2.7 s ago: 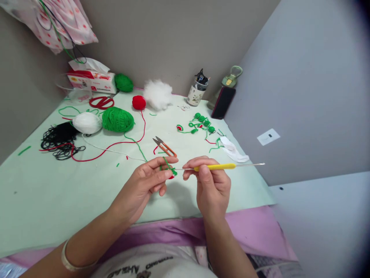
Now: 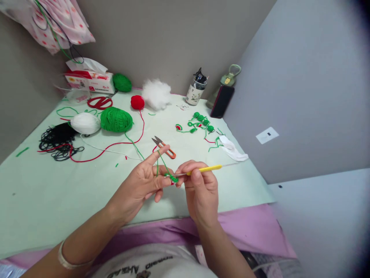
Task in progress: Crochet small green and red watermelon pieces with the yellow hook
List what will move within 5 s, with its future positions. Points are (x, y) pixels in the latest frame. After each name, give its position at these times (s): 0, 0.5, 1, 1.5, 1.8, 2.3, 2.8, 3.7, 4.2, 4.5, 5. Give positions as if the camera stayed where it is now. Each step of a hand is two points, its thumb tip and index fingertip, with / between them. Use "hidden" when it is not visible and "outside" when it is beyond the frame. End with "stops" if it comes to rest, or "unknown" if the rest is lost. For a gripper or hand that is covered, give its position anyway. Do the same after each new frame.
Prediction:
yellow-handled crochet hook: (206, 169) (209, 174) (210, 171) (216, 179) (192, 210) (200, 189) (207, 171) (204, 209) (196, 206) (207, 185) (217, 182)
small crocheted watermelon piece: (173, 180) (175, 178) (173, 173) (170, 173) (172, 173) (172, 173) (174, 171) (170, 170) (171, 173) (172, 173) (167, 167)
left hand: (176, 177)/(169, 145) (178, 176)/(170, 148) (173, 169)/(169, 146) (171, 169)/(166, 148) (173, 172)/(172, 151) (177, 172)/(171, 148) (173, 169)/(175, 158) (172, 172)/(171, 153) (176, 176)/(172, 153) (173, 170)/(175, 154) (166, 169)/(167, 151)
right hand: (194, 168)/(184, 172) (194, 169)/(183, 169) (190, 167)/(184, 166) (193, 174)/(183, 172) (179, 182)/(168, 177) (180, 176)/(172, 172) (186, 167)/(179, 166) (180, 187)/(173, 179) (176, 182)/(170, 174) (186, 176)/(178, 171) (197, 174)/(189, 172)

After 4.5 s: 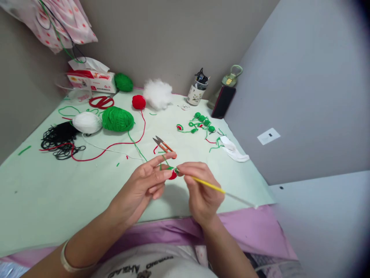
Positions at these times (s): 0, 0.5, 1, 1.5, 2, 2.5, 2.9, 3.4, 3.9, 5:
yellow-handled crochet hook: (208, 185) (218, 182) (212, 174) (210, 184) (209, 165) (215, 187) (191, 223) (195, 218) (188, 214) (213, 173)
small crocheted watermelon piece: (173, 173) (168, 167) (174, 176) (174, 171) (173, 172) (171, 167) (169, 164) (166, 162) (169, 167) (168, 177)
left hand: (173, 170)/(175, 154) (167, 169)/(168, 151) (173, 174)/(175, 152) (174, 167)/(178, 155) (173, 168)/(174, 153) (171, 170)/(172, 157) (170, 168)/(168, 153) (166, 166)/(161, 142) (169, 167)/(168, 146) (174, 177)/(174, 149)
right hand: (187, 176)/(179, 171) (197, 174)/(190, 172) (194, 172)/(186, 172) (188, 174)/(181, 169) (194, 164)/(187, 166) (191, 178)/(181, 174) (177, 187)/(167, 185) (176, 183)/(167, 180) (173, 184)/(165, 177) (190, 171)/(179, 172)

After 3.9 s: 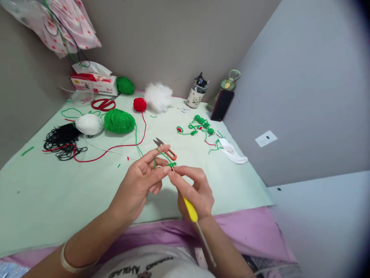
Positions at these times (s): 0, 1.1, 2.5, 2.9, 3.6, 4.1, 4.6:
yellow-handled crochet hook: (191, 209) (214, 171) (129, 192) (98, 258) (167, 200) (189, 231) (212, 171)
small crocheted watermelon piece: (172, 166) (171, 175) (81, 185) (71, 183) (91, 188) (140, 196) (161, 191)
left hand: (172, 166)/(170, 147) (178, 175)/(177, 150) (68, 178)/(97, 141) (71, 186)/(75, 147) (79, 188)/(103, 140) (134, 193)/(145, 146) (162, 184)/(170, 154)
right hand: (175, 182)/(169, 175) (192, 169)/(183, 170) (110, 184)/(78, 190) (93, 210)/(27, 220) (144, 188)/(118, 189) (153, 200)/(131, 202) (198, 167)/(186, 173)

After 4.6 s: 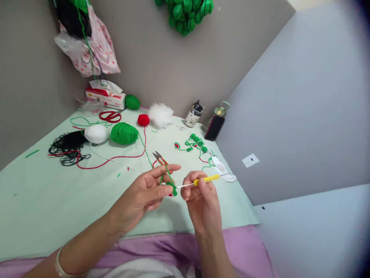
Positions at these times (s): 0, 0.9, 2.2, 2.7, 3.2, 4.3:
yellow-handled crochet hook: (208, 179) (204, 181) (180, 206) (198, 184) (203, 182) (204, 178)
small crocheted watermelon piece: (173, 192) (169, 182) (168, 187) (171, 184) (170, 182) (171, 185)
left hand: (176, 185)/(179, 166) (170, 179)/(171, 162) (172, 175)/(176, 166) (175, 177)/(174, 161) (174, 179)/(171, 159) (178, 174)/(178, 162)
right hand: (199, 176)/(191, 179) (190, 178)/(183, 178) (177, 186)/(169, 180) (180, 180)/(173, 176) (186, 179)/(179, 178) (191, 173)/(185, 172)

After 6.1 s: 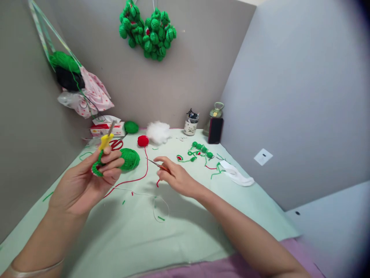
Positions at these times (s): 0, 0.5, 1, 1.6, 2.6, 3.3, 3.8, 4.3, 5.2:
yellow-handled crochet hook: (106, 141) (106, 160) (182, 211) (193, 186) (195, 202) (180, 235) (178, 237) (178, 231) (185, 211)
small crocheted watermelon piece: (98, 168) (94, 188) (149, 219) (154, 214) (152, 204) (150, 203) (154, 205) (155, 204) (158, 211)
orange thread snips: (160, 166) (138, 179) (157, 188) stops
left hand: (104, 153)/(100, 152) (103, 169)/(96, 170) (154, 204)/(158, 201) (156, 203)/(160, 197) (150, 197)/(155, 188) (149, 196)/(150, 193) (153, 200)/(153, 190) (152, 198)/(156, 190) (155, 207)/(160, 194)
right hand: (160, 172)/(154, 166) (138, 183)/(140, 181) (162, 208)/(153, 202) (181, 184)/(173, 188) (183, 198)/(173, 198) (164, 225)/(150, 217) (163, 223)/(150, 215) (167, 220)/(157, 208) (172, 210)/(164, 209)

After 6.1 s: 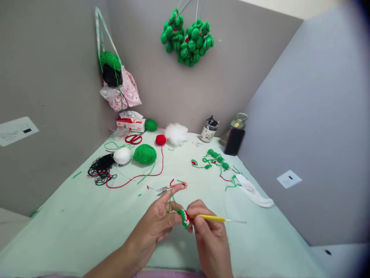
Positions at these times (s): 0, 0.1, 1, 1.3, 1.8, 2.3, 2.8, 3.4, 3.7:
yellow-handled crochet hook: (212, 218) (213, 218) (217, 213) (220, 215) (216, 205) (212, 171) (197, 183) stops
small crocheted watermelon piece: (184, 218) (185, 217) (185, 214) (192, 213) (191, 205) (194, 172) (181, 182) stops
left hand: (186, 213)/(184, 185) (186, 212)/(183, 184) (187, 216)/(191, 200) (183, 204)/(187, 196) (193, 202)/(193, 197) (179, 164)/(176, 166) (179, 178)/(181, 178) (178, 173)/(178, 177) (180, 176)/(180, 175)
right hand: (197, 215)/(187, 215) (198, 214)/(189, 214) (205, 212)/(194, 215) (201, 209)/(193, 207) (197, 199)/(191, 197) (198, 169)/(197, 167) (185, 178)/(182, 178) stops

